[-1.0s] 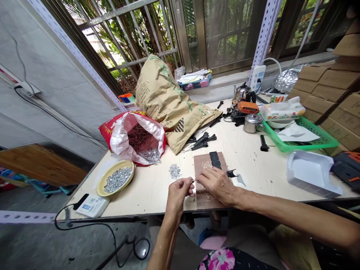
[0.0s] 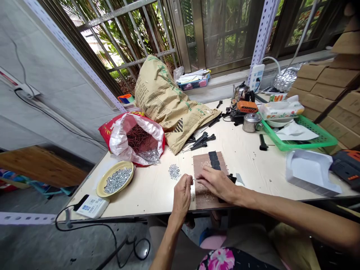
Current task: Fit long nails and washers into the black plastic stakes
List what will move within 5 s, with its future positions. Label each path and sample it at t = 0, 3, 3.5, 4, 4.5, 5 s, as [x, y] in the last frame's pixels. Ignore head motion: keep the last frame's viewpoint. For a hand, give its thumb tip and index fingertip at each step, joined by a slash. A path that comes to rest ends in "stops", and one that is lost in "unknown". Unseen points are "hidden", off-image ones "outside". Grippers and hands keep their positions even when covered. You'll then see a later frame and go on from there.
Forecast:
black plastic stake with nail: hidden hidden [201, 139] [204, 148] [211, 167] [217, 169]
left hand: [190, 177]/[191, 188] [208, 184]/[202, 171] [170, 179]/[171, 179] [173, 180]/[176, 182] [177, 172]/[178, 173] [183, 172]/[184, 171]
right hand: [198, 181]/[199, 181] [239, 164]/[240, 169] [188, 150]/[189, 151] [188, 149]/[184, 149] [187, 173]/[180, 172] [191, 172]/[188, 173]

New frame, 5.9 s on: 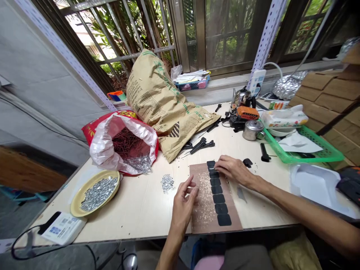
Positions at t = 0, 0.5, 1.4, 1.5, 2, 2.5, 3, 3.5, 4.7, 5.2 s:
black plastic stake with nail: hidden hidden hidden hidden [200, 144] [204, 161] [208, 186] [216, 185] [241, 176] [245, 168]
left hand: [197, 187]/[194, 176] [200, 190]/[195, 181] [200, 193]/[199, 183] [198, 192]/[197, 184] [159, 192]/[162, 189] [162, 189]/[165, 189] [165, 189]/[167, 189] [170, 188]/[172, 187] [192, 185]/[189, 177] [197, 186]/[188, 177]
right hand: [216, 167]/[214, 168] [222, 176]/[221, 180] [306, 202]/[299, 197] [254, 176]/[250, 177] [187, 155]/[189, 158] [184, 165]/[178, 163] [177, 189]/[171, 187] [183, 188]/[180, 189] [209, 175]/[208, 176] [220, 181]/[222, 185]

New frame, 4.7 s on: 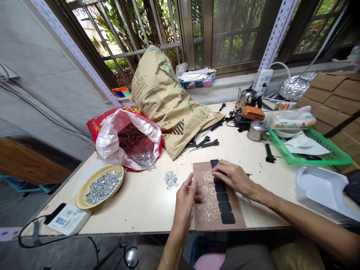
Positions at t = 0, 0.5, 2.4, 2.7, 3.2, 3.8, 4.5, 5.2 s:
black plastic stake with nail: [247, 175] [250, 167] hidden hidden hidden hidden hidden hidden
black plastic stake with nail: hidden hidden [204, 140] [200, 145] [220, 148] [228, 166] [226, 195] [236, 186]
left hand: [197, 182]/[193, 175] [201, 183]/[192, 174] [199, 185]/[194, 177] [168, 183]/[169, 182] [166, 189]/[169, 187] [168, 191]/[169, 194] [178, 194]/[175, 194] [188, 192]/[190, 192]
right hand: [214, 173]/[213, 174] [224, 179]/[226, 184] [254, 173]/[252, 175] [200, 148]/[200, 147] [202, 149]/[202, 150] [201, 161]/[194, 158] [189, 194]/[184, 195] [198, 193]/[198, 192]

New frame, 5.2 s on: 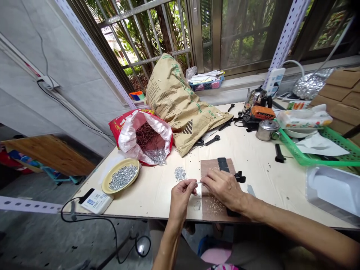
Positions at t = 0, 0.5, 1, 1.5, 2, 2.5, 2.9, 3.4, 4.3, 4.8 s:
black plastic stake with nail: [239, 178] [242, 186] [239, 178] [242, 192] [246, 178] [247, 182] [250, 185] [256, 182] [261, 176] [263, 172]
left hand: [196, 182]/[197, 183] [197, 183]/[198, 184] [200, 182]/[198, 184] [201, 182]/[201, 187] [205, 183]/[204, 186] [208, 183]/[206, 188] [209, 183]/[207, 189] [207, 181]/[210, 188] [216, 191]/[211, 176] [218, 190]/[212, 176]
right hand: [204, 184]/[204, 183] [206, 184]/[205, 186] [207, 185]/[205, 186] [208, 184]/[207, 187] [212, 183]/[210, 183] [212, 184]/[214, 186] [213, 185]/[216, 187] [221, 180]/[219, 181] unknown

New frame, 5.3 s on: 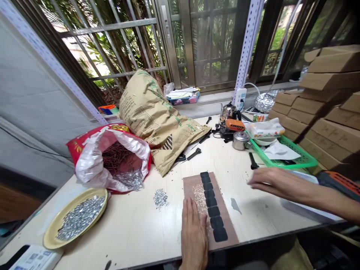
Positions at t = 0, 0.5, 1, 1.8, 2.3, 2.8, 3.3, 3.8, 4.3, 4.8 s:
black plastic stake with nail: [194, 154] [200, 154] [209, 157] [217, 205] [220, 206] [224, 209] [226, 212] [228, 215] [245, 192] [238, 193]
left hand: [202, 216]/[195, 199] [150, 216]/[152, 214] [158, 213]/[160, 213] [164, 220]/[165, 218] [167, 220]/[169, 217] [174, 217]/[176, 219] [180, 215]/[182, 217] [186, 211]/[186, 213] [192, 205]/[191, 198] [198, 208]/[194, 197]
right hand: [252, 192]/[253, 191] [188, 162]/[187, 162] [193, 162]/[191, 163] [177, 217]/[172, 217] [181, 219]/[179, 221] [186, 218]/[188, 220] [190, 218]/[190, 219] [193, 217]/[191, 216] [214, 191]/[212, 191] [210, 191]/[213, 199]

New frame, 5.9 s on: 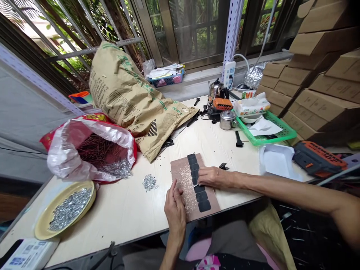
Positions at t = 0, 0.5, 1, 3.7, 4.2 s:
left hand: [177, 188]/[175, 180] [175, 190]/[175, 182] [168, 178]/[173, 175] [153, 152]/[153, 151] [154, 153]/[155, 153]

